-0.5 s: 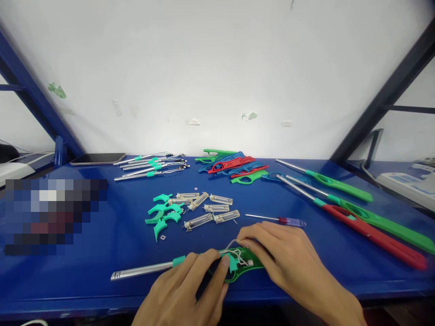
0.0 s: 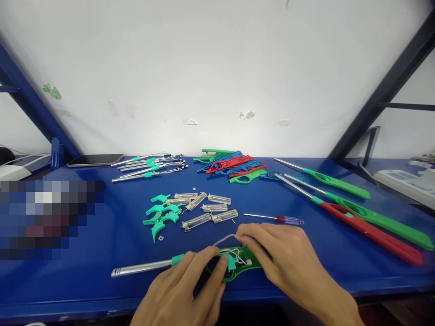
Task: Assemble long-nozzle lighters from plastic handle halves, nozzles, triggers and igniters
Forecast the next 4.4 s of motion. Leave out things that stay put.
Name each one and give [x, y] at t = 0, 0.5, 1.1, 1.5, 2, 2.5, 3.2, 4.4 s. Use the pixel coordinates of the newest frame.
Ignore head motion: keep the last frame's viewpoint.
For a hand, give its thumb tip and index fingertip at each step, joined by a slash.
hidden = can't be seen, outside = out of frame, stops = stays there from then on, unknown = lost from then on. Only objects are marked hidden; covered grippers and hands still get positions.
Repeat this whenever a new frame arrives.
clear plastic fuel tank: [196, 222] [196, 222] [196, 222] [196, 222] [196, 222] [196, 222] [189, 222] [222, 209]
tiny square valve clip: [161, 238] [161, 238] [161, 238] [161, 238] [161, 238] hidden hidden [202, 200]
left hand: [209, 276]/[224, 262] [214, 283]/[225, 259] [209, 284]/[227, 262] [207, 284]/[226, 261] [197, 276]/[218, 257] [162, 217]/[172, 222] [152, 232]/[158, 241] [197, 202]/[208, 206]
right hand: [242, 237]/[235, 239] [251, 262]/[250, 266] [250, 276]/[248, 279] [250, 276]/[247, 276] [260, 263]/[244, 256] [245, 228]/[231, 216] [202, 221]/[199, 221] [217, 221]/[209, 213]

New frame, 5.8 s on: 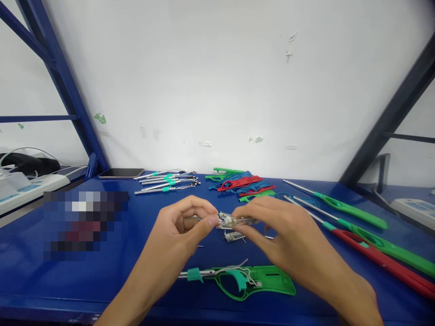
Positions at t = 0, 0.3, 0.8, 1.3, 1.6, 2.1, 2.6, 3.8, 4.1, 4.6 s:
clear plastic fuel tank: [235, 222] [234, 222] [223, 225] [220, 228] [223, 224] [278, 214] [264, 256] [269, 256] [265, 255] [264, 257]
tiny square valve clip: [219, 216] [220, 218] [214, 227] hidden hidden hidden hidden hidden hidden hidden
left hand: [223, 213]/[216, 220] [226, 213]/[218, 221] [218, 215]/[189, 226] [215, 219]/[182, 232] [218, 213]/[189, 228] [237, 259]/[241, 270] [226, 269]/[231, 275] [242, 264]/[245, 279] [239, 256]/[248, 269] [243, 258]/[249, 273]
right hand: [235, 226]/[231, 225] [235, 228]/[231, 228] [237, 225]/[228, 236] [239, 228]/[226, 241] [241, 226]/[232, 240] [266, 219]/[272, 221] [250, 260]/[249, 268] [255, 259]/[251, 260] [258, 257]/[260, 264] [257, 259]/[256, 263]

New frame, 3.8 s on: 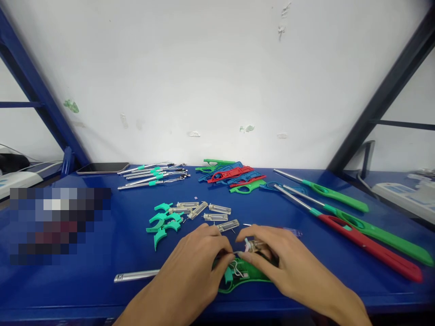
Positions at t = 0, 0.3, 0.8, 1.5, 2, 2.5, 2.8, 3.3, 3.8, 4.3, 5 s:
clear plastic fuel tank: [256, 246] [252, 245] [251, 247] [251, 248] [248, 249] [246, 251] [245, 251] [246, 250] [247, 250] [251, 251] [254, 251]
left hand: [230, 255]/[233, 269] [227, 248]/[236, 259] [231, 249]/[237, 264] [231, 249]/[235, 270] [231, 250]/[237, 268] [230, 253]/[234, 272] [230, 254]/[234, 273] [230, 250]/[236, 267] [230, 253]/[236, 268] [235, 256]/[238, 268] [237, 252]/[236, 259]
right hand: [242, 250]/[239, 251] [245, 248]/[248, 254] [245, 249]/[244, 253] [245, 251]/[246, 256] [246, 252]/[251, 259] [247, 255]/[252, 262] [247, 256]/[247, 261] [248, 253]/[249, 256] [248, 257]/[246, 256] [246, 256]/[245, 256] [246, 256]/[244, 250]

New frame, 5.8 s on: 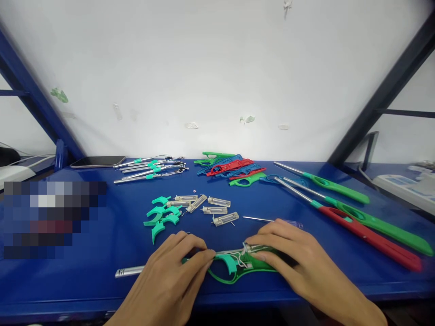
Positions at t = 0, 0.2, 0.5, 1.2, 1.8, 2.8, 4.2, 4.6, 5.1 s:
left hand: [202, 254]/[218, 258] [203, 257]/[219, 259] [203, 257]/[222, 256] [205, 257]/[224, 252] [204, 258]/[224, 251] [203, 258]/[224, 253] [203, 258]/[221, 256] [204, 257]/[221, 256] [235, 270]/[245, 259]

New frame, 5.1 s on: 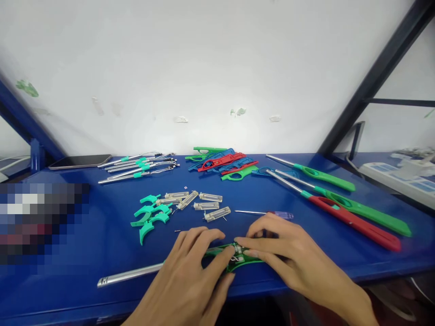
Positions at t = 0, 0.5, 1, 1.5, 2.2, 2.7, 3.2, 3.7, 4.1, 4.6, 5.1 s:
green handle cover half: [240, 173] [240, 173] [240, 173] [240, 173] [240, 173] [240, 173] [240, 173] [240, 173] [235, 175] [233, 166] [256, 195]
green lighter body with metal nozzle: [230, 258] [229, 258] [226, 260] [226, 259] [229, 259] [228, 259] [227, 260] [226, 260] [223, 263] stops
left hand: [225, 266]/[235, 253] [226, 265]/[239, 259] [200, 265]/[215, 252] [203, 259]/[218, 253] [216, 271]/[225, 249] [220, 265]/[221, 247] [220, 269]/[220, 247] [224, 270]/[224, 257] [229, 277]/[221, 260] [225, 278]/[222, 252] [176, 254]/[195, 242]
right hand: [250, 249]/[232, 247] [251, 247]/[232, 248] [249, 252]/[232, 245] [249, 247]/[237, 250] [249, 248]/[236, 250] [249, 249]/[235, 250] [248, 248]/[246, 253] [257, 217]/[248, 219] [238, 185]/[233, 175] [238, 166]/[238, 166] [254, 217]/[251, 189]

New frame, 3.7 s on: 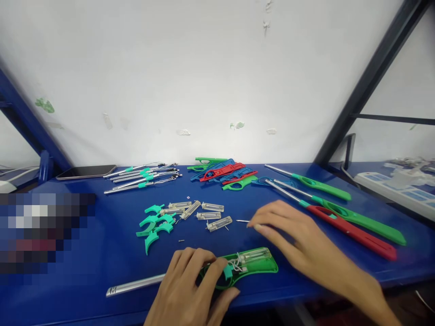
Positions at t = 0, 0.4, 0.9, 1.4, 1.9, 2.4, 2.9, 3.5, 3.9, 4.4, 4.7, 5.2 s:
green handle cover half: [240, 183] [235, 185] [234, 177] [255, 205] [228, 256] [224, 270] [224, 273] [224, 273] [224, 273] [225, 271] [228, 270] [230, 269]
green lighter body with metal nozzle: [229, 269] [226, 270] [225, 270] [225, 271] [221, 272] [222, 273] [222, 274] [221, 274] [222, 274] [222, 273] stops
left hand: [227, 279]/[227, 266] [233, 284]/[225, 269] [228, 286]/[225, 261] [181, 262]/[200, 250] [180, 263]/[200, 249] [186, 265]/[202, 267] [184, 267]/[198, 271] [179, 268]/[197, 272] [180, 268]/[197, 274] [182, 268]/[199, 275] [180, 269]/[198, 274] [173, 284]/[198, 266]
right hand: [258, 226]/[249, 229] [238, 194]/[233, 184] [238, 178]/[239, 177] [255, 225]/[251, 199] [229, 280]/[210, 246] [222, 296]/[205, 268] [219, 298]/[203, 266] [218, 301]/[201, 264] [218, 300]/[201, 264] [221, 287]/[206, 266] [232, 245]/[248, 264] [233, 246]/[235, 258]

